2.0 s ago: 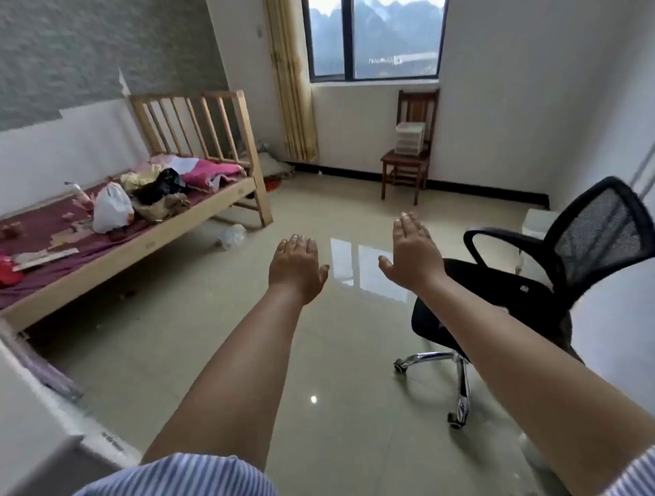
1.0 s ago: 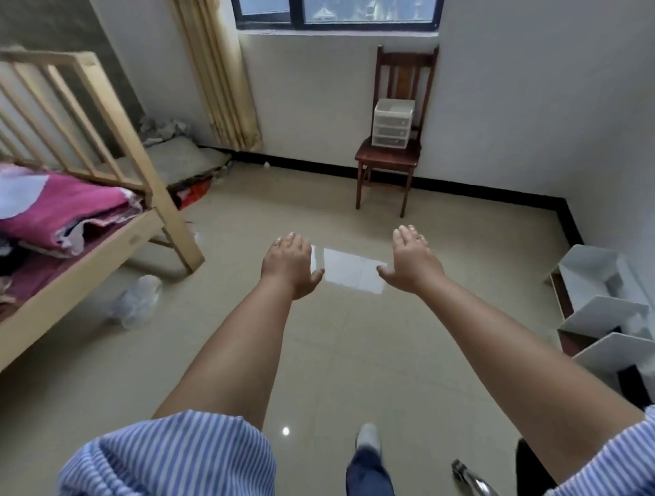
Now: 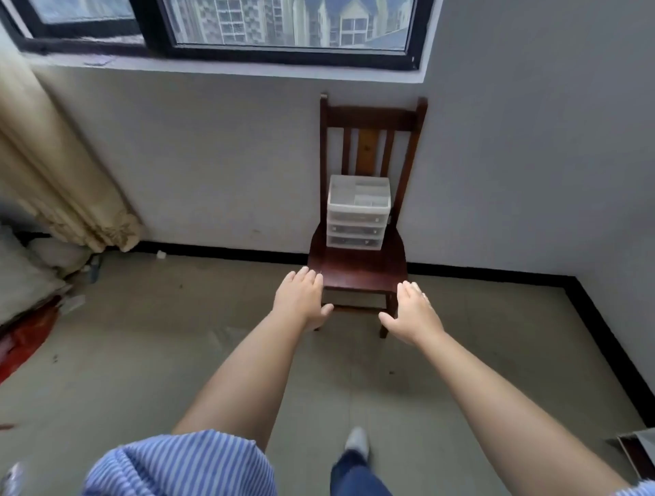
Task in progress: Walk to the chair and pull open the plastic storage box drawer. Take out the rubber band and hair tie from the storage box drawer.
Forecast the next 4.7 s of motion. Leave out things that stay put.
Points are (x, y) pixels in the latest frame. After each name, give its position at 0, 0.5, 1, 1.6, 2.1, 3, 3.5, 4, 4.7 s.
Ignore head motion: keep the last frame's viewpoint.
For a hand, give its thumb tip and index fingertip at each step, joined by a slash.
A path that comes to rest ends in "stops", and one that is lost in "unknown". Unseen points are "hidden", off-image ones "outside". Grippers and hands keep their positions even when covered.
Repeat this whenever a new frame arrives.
left hand: (332, 299)/(318, 268) (337, 209)/(331, 198) (331, 217)/(333, 205) (333, 218)/(333, 206) (337, 233)/(342, 232) (337, 231)/(344, 230) (331, 232)/(325, 238) (332, 223)/(331, 222) (330, 221)/(330, 221)
right hand: (380, 312)/(400, 283) (365, 223)/(374, 223) (354, 221)/(358, 217) (355, 223)/(356, 224) (354, 245)/(351, 249) (367, 233)/(370, 230) (359, 227)/(368, 228) (366, 240)/(364, 240) (369, 245)/(373, 240)

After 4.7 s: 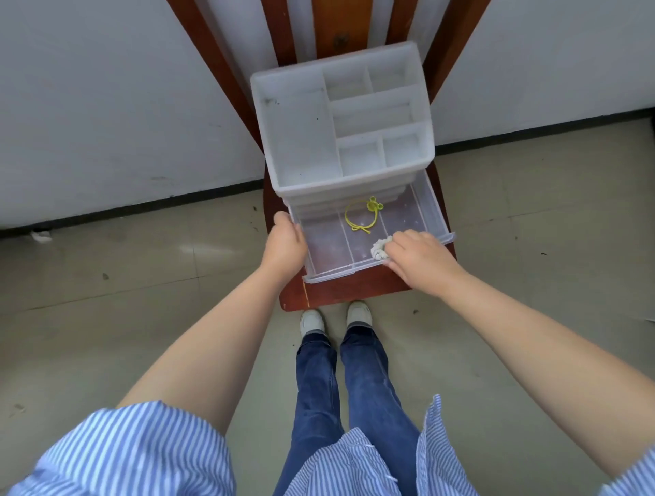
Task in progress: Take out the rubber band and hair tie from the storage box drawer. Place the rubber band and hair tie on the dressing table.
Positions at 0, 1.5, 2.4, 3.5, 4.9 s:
clear plastic storage box drawer: (370, 231) (352, 202) hidden hidden hidden
yellow rubber band: (362, 215) (313, 196) outside hidden outside
grey scrunchie hair tie: (382, 248) (363, 197) outside hidden outside
left hand: (293, 223)/(293, 226) (296, 197)/(291, 200) outside unknown
right hand: (398, 275)/(406, 266) (364, 210)/(364, 211) outside unknown

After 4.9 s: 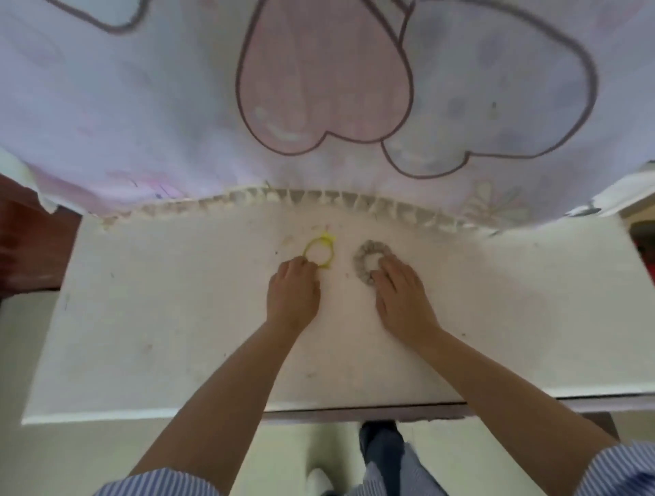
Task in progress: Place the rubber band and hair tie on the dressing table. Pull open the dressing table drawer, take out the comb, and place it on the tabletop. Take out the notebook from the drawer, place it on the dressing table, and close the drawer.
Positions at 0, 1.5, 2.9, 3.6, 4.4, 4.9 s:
lilac-fronted dressing table drawer: (430, 411) (463, 495) (461, 457) stops
teal wide-tooth comb: hidden (470, 457) (480, 444) (542, 337) (531, 302) (529, 284)
teal tail comb: hidden outside (590, 467) outside (599, 283) (586, 284)
pale green notebook: hidden (394, 434) (394, 434) (394, 434) (394, 434) (373, 436)
left hand: (313, 281)/(310, 265) outside (462, 434)/(458, 417) (574, 350)/(568, 331) (511, 335)/(531, 306) (334, 476)/(318, 460)
right hand: (385, 307)/(381, 284) outside (608, 469)/(594, 464) outside (601, 290)/(605, 286) (422, 463)/(413, 443)

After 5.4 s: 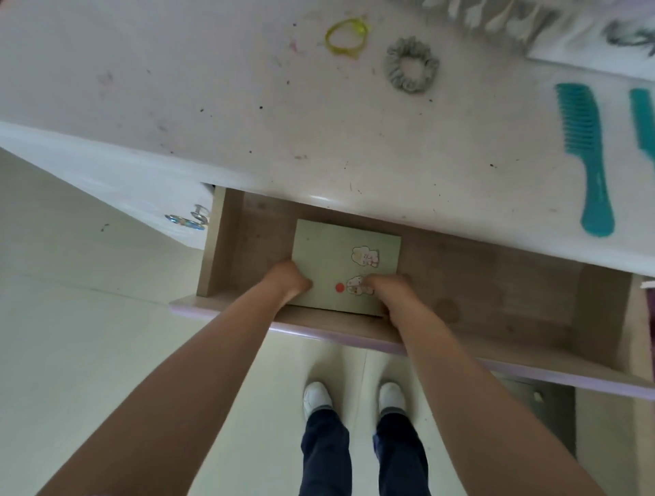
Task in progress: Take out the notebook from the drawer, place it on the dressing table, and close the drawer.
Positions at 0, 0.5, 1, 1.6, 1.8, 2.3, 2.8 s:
lilac-fronted dressing table drawer: (425, 297) (425, 297) (425, 297) (425, 297) (425, 297) (418, 294) (429, 259)
pale green notebook: (345, 268) (340, 270) (249, 116) (209, 77) (201, 77) stops
left hand: (308, 276)/(299, 266) (271, 292)/(281, 283) (235, 152)/(192, 125) (194, 118)/(139, 66) (304, 322)/(304, 244) (333, 339)/(386, 260) (348, 246)/(360, 167)
right hand: (364, 283)/(372, 278) (383, 299)/(378, 288) (277, 132)/(299, 117) (252, 119)/(263, 113) (308, 279)/(339, 246) (431, 358)/(439, 263) (455, 285)/(483, 224)

